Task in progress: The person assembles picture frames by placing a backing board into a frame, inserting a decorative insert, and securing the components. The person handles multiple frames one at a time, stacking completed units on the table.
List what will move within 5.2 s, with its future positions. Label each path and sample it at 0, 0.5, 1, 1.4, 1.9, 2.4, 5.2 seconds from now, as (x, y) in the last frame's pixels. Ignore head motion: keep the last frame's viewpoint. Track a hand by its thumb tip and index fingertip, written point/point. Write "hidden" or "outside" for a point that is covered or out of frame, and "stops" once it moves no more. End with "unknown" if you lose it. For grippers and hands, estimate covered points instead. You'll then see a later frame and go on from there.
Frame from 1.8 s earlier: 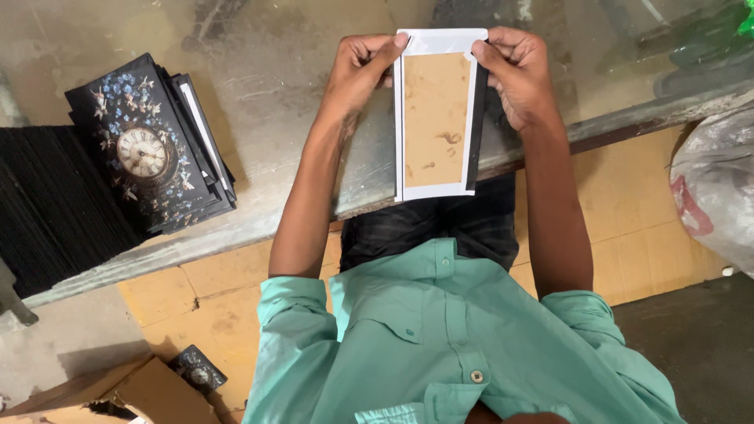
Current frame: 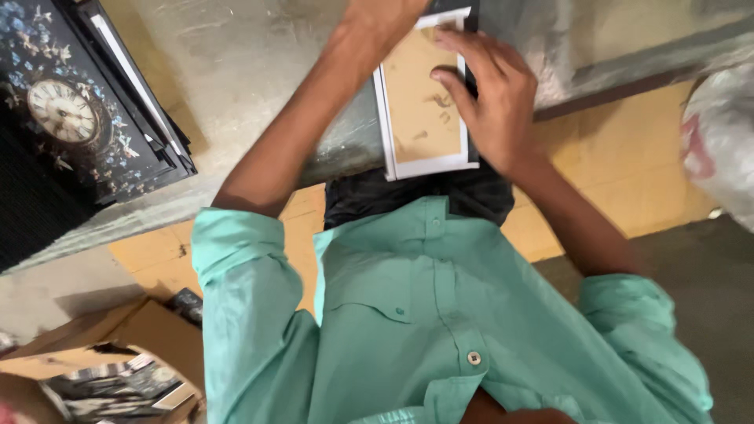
tan board with black clock-print cover: (424, 92) (411, 98) (411, 105) (491, 37) (495, 101) (485, 93) (415, 84)
right hand: (433, 76)/(448, 32) (431, 86)/(526, 5) (400, 156)/(476, 44) (489, 113)/(662, 78) (593, 67)/(545, 49) (563, 46)/(550, 55) (405, 138)/(512, 21)

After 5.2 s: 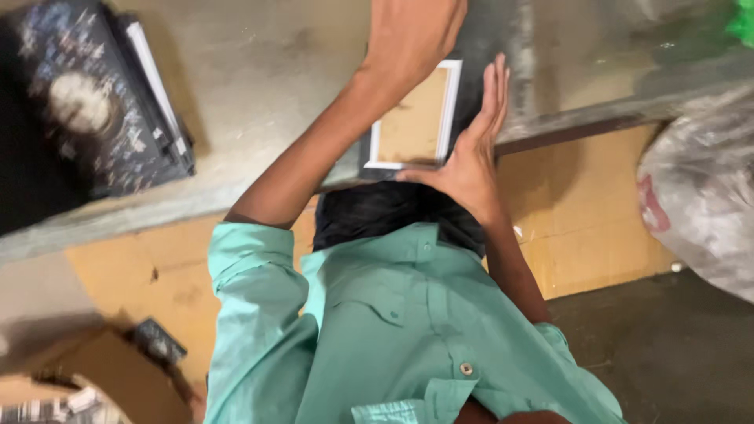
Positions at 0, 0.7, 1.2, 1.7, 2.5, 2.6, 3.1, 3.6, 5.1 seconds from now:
tan board with black clock-print cover: (412, 115) (87, 133) (116, 115) stops
tan board with black clock-print cover: hidden hidden hidden outside (421, 161) (420, 143) (417, 119) (422, 102) (408, 97)
left hand: (456, 11)/(445, 9) (94, 185)/(39, 171) unknown
right hand: (398, 164)/(499, 72) (461, 123)/(503, 86) (461, 125)/(492, 93) (456, 126)/(499, 84) (449, 168)/(466, 124) (446, 161)/(463, 114) (483, 91)/(487, 73) (452, 89)/(462, 32) (443, 110)/(426, 80)

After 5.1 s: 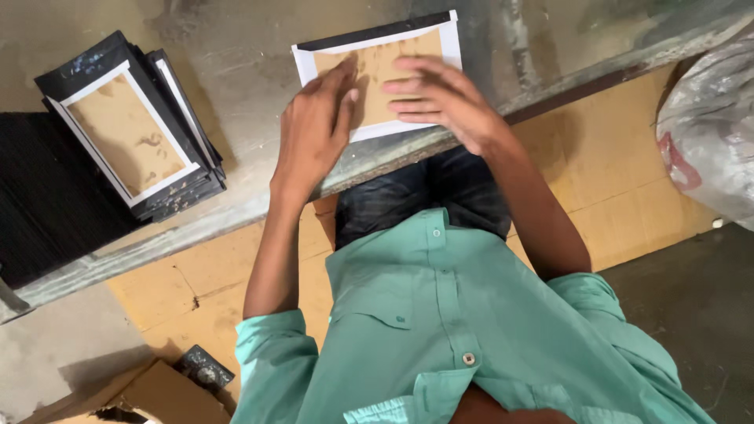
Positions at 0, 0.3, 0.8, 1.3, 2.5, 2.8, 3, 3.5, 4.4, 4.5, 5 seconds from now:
tan board with black clock-print cover: (379, 80) (381, 85) (383, 94) (377, 94) (394, 81) (407, 77) (405, 79) (399, 95) (415, 98) (414, 101) (419, 95)
left hand: (355, 94)/(352, 56) (369, 84)/(342, 37) (357, 114)/(291, 57) (382, 30)/(351, 39) (352, 81)/(394, 31) (365, 75)/(396, 27) (371, 82)/(396, 42) (304, 114)/(323, 82) (387, 83)/(389, 72) (381, 64)/(382, 59) (354, 38)/(384, 48)
right hand: (416, 86)/(397, 62) (387, 150)/(384, 95) (446, 90)/(497, 25) (378, 140)/(377, 98) (442, 32)/(432, 24) (452, 41)/(444, 33) (412, 83)/(411, 34) (439, 101)/(501, 40) (449, 98)/(449, 58) (466, 58)/(451, 58) (468, 3)/(455, 36)

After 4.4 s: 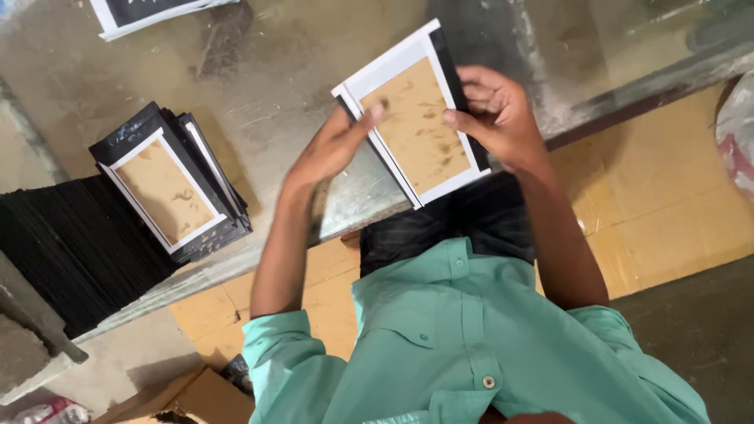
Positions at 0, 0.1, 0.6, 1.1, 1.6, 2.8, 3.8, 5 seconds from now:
tan board with black clock-print cover: (415, 120) (417, 122) (423, 119) (412, 124) (407, 125) (392, 130) (379, 133) (431, 122)
left hand: (384, 108)/(390, 97) (379, 91)/(384, 85) (353, 70)/(384, 75) (351, 55)/(369, 85) (368, 64)/(373, 58) unknown
right hand: (446, 118)/(446, 79) (462, 78)/(450, 79) (461, 26)/(451, 57) (437, 45)/(435, 42) (429, 57)/(426, 43) (399, 127)/(395, 82) (379, 171)/(457, 66) (505, 76)/(499, 110)

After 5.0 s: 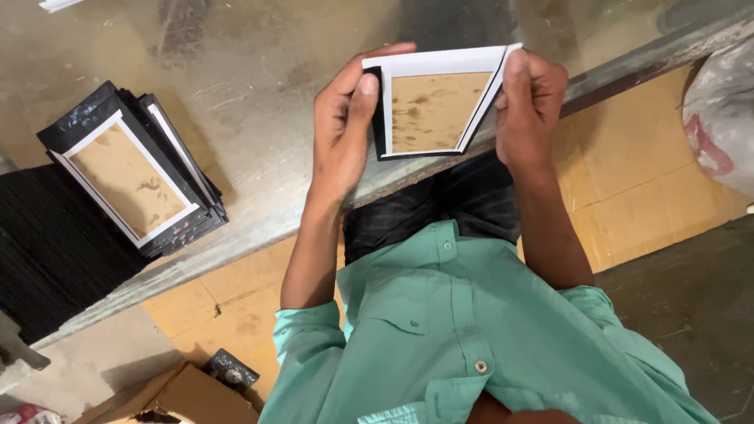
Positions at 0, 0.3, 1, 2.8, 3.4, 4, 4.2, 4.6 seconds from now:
tan board with black clock-print cover: (434, 108) (420, 112) (407, 130) (385, 131) (107, 207) (108, 175) stops
left hand: (368, 78)/(401, 62) (355, 69)/(391, 78) (378, 99)/(380, 48) (391, 53)/(377, 47) (171, 217)/(128, 203) (207, 29)/(195, 33) (203, 7)/(192, 9) unknown
right hand: (516, 61)/(506, 98) (470, 71)/(465, 70) (429, 75)/(422, 68) (377, 169)/(434, 70) (401, 129)/(464, 60) (407, 99)/(459, 49) (412, 103)/(455, 51) (414, 102)/(454, 52)

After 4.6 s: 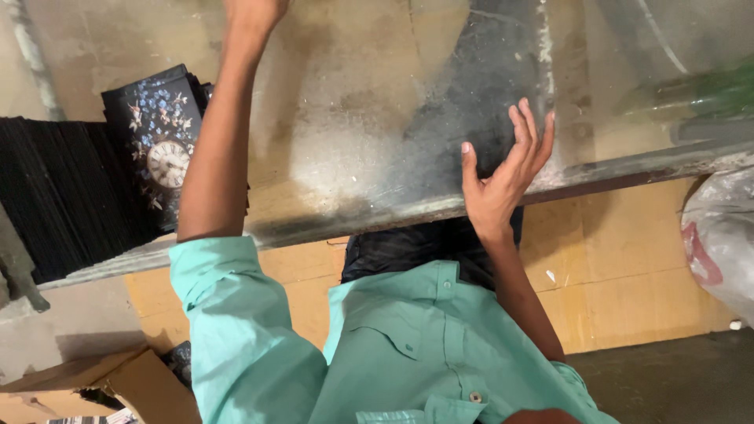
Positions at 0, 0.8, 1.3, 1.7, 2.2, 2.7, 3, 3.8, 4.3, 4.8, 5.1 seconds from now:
tan board with black clock-print cover: hidden (435, 145) (451, 155) (454, 133) (457, 136) (439, 149) (437, 139) (445, 179) (455, 133) (449, 133) (456, 131)
right hand: (466, 143)/(514, 110) (474, 193)/(477, 170) (492, 143)/(494, 113) (491, 107)/(482, 101) (453, 157)/(500, 90) (410, 173)/(439, 114) (414, 176)/(469, 121) (492, 187)/(490, 168) (484, 111)/(479, 97) (468, 146)/(530, 93) (423, 181)/(489, 101)

